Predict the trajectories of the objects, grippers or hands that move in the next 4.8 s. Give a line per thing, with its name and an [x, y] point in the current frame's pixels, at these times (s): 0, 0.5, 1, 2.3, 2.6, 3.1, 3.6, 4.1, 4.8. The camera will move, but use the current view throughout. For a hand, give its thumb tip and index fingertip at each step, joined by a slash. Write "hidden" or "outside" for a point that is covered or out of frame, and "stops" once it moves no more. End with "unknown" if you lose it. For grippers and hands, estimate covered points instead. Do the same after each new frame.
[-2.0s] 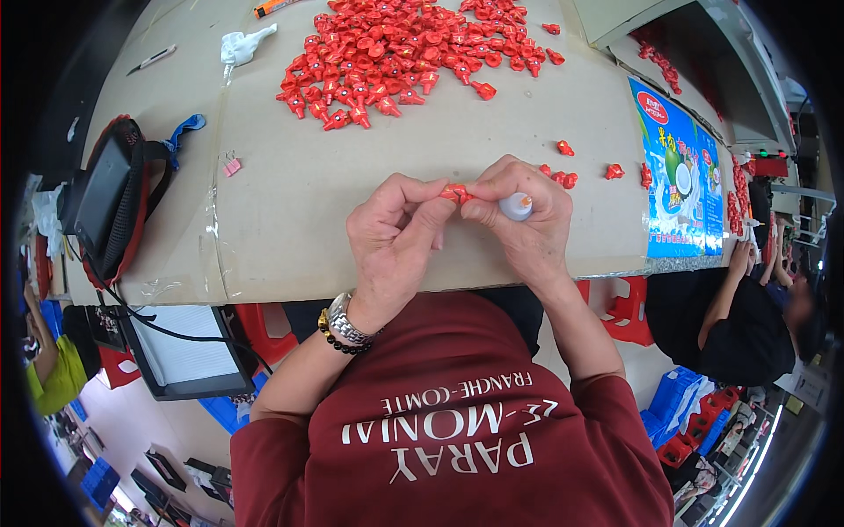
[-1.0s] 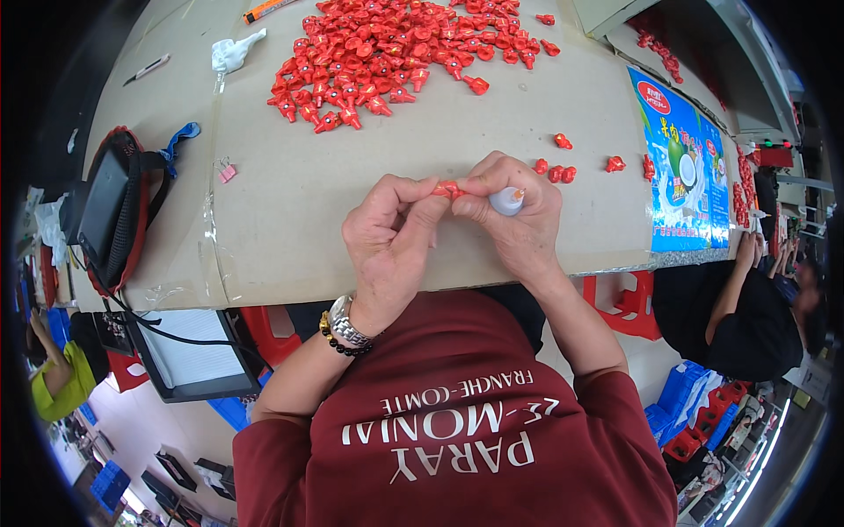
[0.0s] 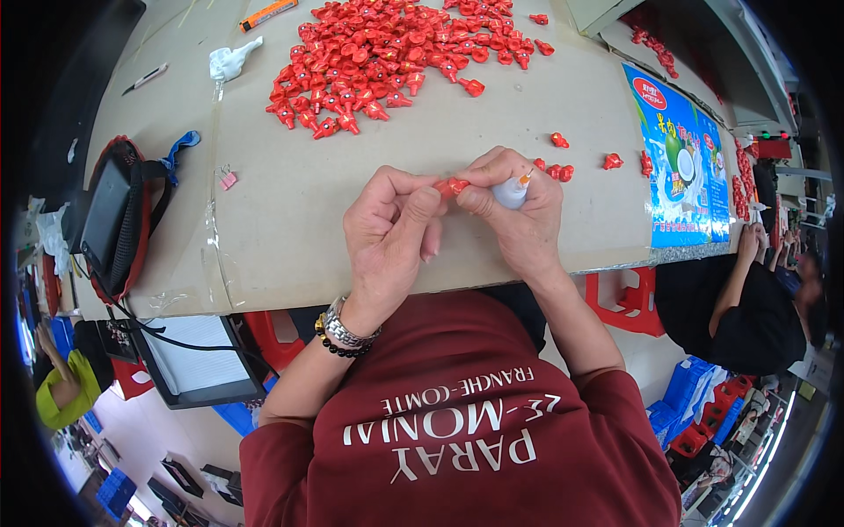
white glue bottle with needle tip: [512, 192] [507, 199] [575, 201] [601, 178] [557, 190] [529, 190] [523, 189] [528, 189] [532, 195]
joined red plastic toy figure: [451, 187] [448, 192] [503, 172] hidden hidden [614, 179] stops
red plastic toy half: hidden hidden hidden [456, 166] [436, 172] stops
left hand: [427, 186]/[434, 189] [431, 197]/[436, 194] [451, 187]/[446, 154] [460, 177]/[457, 160] [431, 176]/[442, 162] [429, 174]/[450, 166] [430, 175]/[450, 167] [434, 176]/[443, 169] [438, 184]/[432, 163]
right hand: [453, 196]/[460, 182] [450, 203]/[458, 187] [522, 181]/[528, 169] [582, 191]/[599, 157] [543, 209]/[570, 179] [529, 203]/[541, 178] [538, 203]/[536, 178] [533, 199]/[542, 179] [531, 207]/[544, 186]

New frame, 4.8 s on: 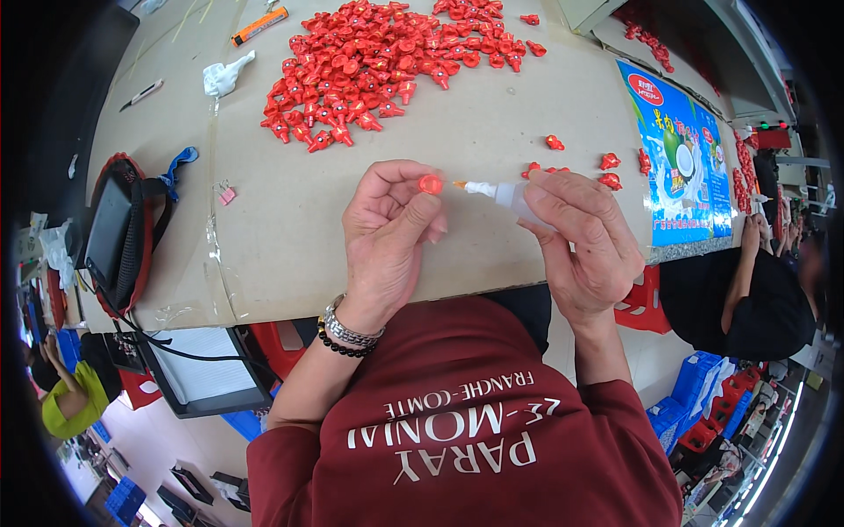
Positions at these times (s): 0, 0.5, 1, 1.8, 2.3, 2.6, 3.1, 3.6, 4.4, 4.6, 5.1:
white glue bottle with needle tip: [526, 202] [529, 210] [527, 214] [592, 194] [604, 164] [544, 187] [560, 177] [544, 172] [537, 230] [533, 234] [513, 240]
red plastic toy half: [430, 184] [425, 190] [423, 193] [417, 188] [421, 194] [420, 196] [432, 196] [439, 197] [447, 198] [447, 200] [445, 210]
small red plastic toy half: [531, 170] [531, 170] [531, 170] [531, 170] [531, 170] [531, 170] [504, 167] [487, 186] [468, 194] [462, 199] [455, 207]
left hand: [432, 193]/[426, 172] [430, 197]/[415, 174] [424, 196]/[410, 175] [419, 192]/[406, 171] [416, 207]/[412, 190] [412, 206]/[414, 192] [426, 205]/[428, 187] [432, 204]/[433, 187] [436, 203]/[443, 191] [439, 205]/[445, 191] [436, 220]/[439, 208]
right hand: [527, 213]/[538, 192] [527, 221]/[543, 201] [524, 226]/[539, 206] [580, 199]/[604, 169] [569, 164]/[579, 154] [562, 184]/[540, 168] [512, 179]/[508, 158] [494, 184]/[494, 175] [480, 209]/[484, 198] [475, 213]/[480, 203] [475, 224]/[478, 220]

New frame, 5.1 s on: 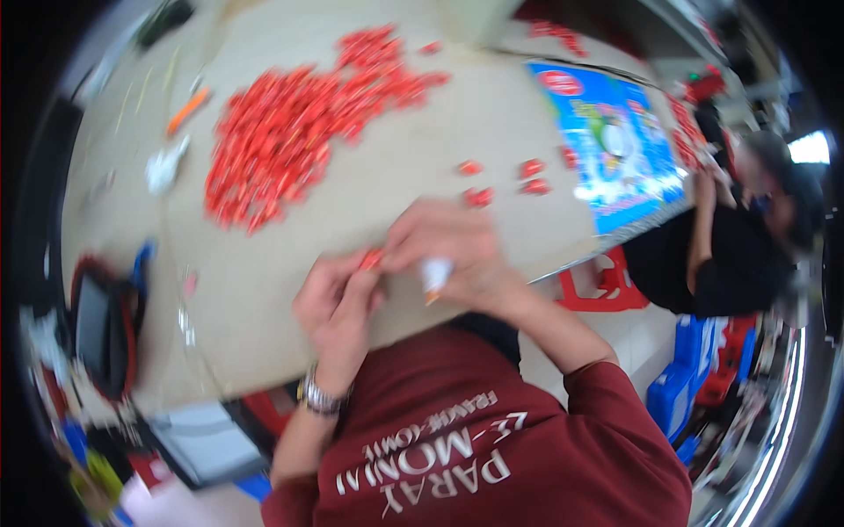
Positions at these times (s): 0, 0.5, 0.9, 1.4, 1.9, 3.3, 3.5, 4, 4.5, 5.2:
white glue bottle with needle tip: [435, 273] [400, 282] [390, 277] [394, 276] [388, 277] [394, 273] stops
red plastic toy half: [369, 261] [354, 265] [349, 262] [353, 261] [352, 261] [355, 260] [357, 260] [354, 260] [354, 260] [347, 260]
left hand: [367, 270]/[367, 260] [343, 271]/[345, 269] stops
right hand: [398, 268]/[396, 265] [387, 279]/[391, 273] [387, 281]/[385, 274] [381, 274]/[391, 270] stops

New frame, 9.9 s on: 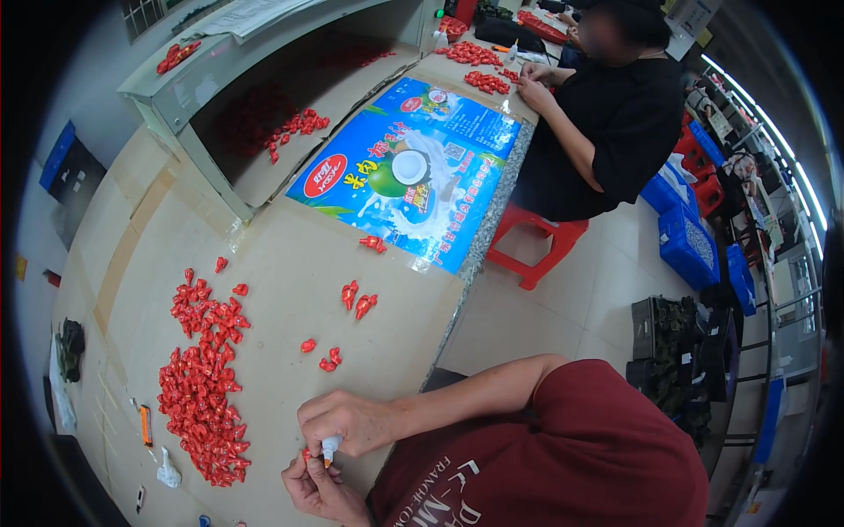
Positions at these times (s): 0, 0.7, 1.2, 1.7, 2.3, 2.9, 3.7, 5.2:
white glue bottle with needle tip: [331, 445] [329, 441] [327, 437] [328, 438] [330, 437] [341, 423] [346, 402] [345, 387]
left hand: [306, 460]/[309, 459] [308, 459]/[307, 457] [306, 461]/[304, 456] [306, 460]/[303, 456] [305, 458]/[304, 453] [317, 453]/[309, 443] [322, 451]/[297, 443] [282, 467]/[297, 449]
right hand: [327, 448]/[324, 447] [322, 450]/[318, 445] [320, 445]/[309, 442] [321, 449]/[309, 441] [320, 450]/[312, 441] [326, 436]/[316, 438] [327, 420]/[320, 418] [352, 393]/[329, 386]

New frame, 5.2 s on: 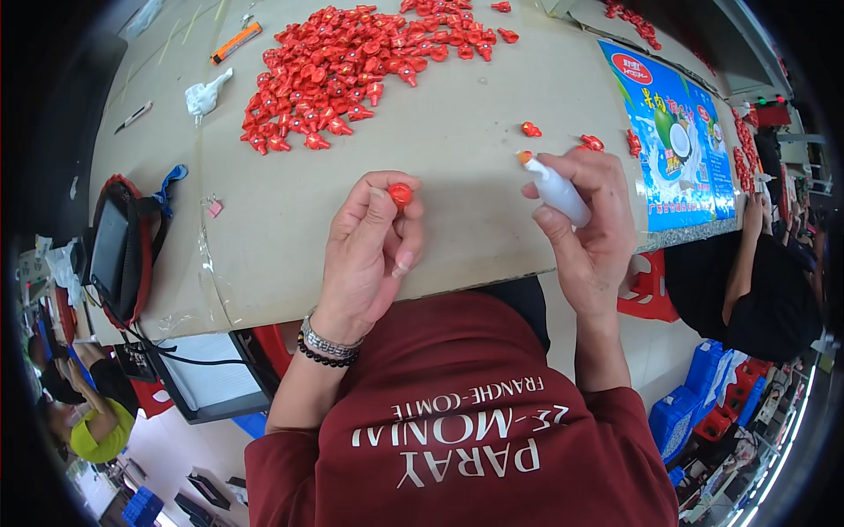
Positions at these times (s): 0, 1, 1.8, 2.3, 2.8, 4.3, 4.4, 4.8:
white glue bottle with needle tip: [559, 194] [494, 224] [494, 225] [493, 221] [498, 219] [512, 228] [512, 230] [511, 238]
red plastic toy half: [400, 195] [405, 205] [408, 204] [409, 205] [412, 202] stops
left hand: [378, 184]/[412, 187] [376, 184]/[415, 212] [380, 183]/[418, 212] [381, 183]/[418, 210] [387, 186]/[417, 209] [405, 202]/[415, 190] stops
right hand: [548, 206]/[556, 175] [492, 235]/[504, 214] [493, 234]/[507, 216] [498, 230]/[505, 213] [501, 226]/[512, 209] [513, 235]/[523, 219] unknown

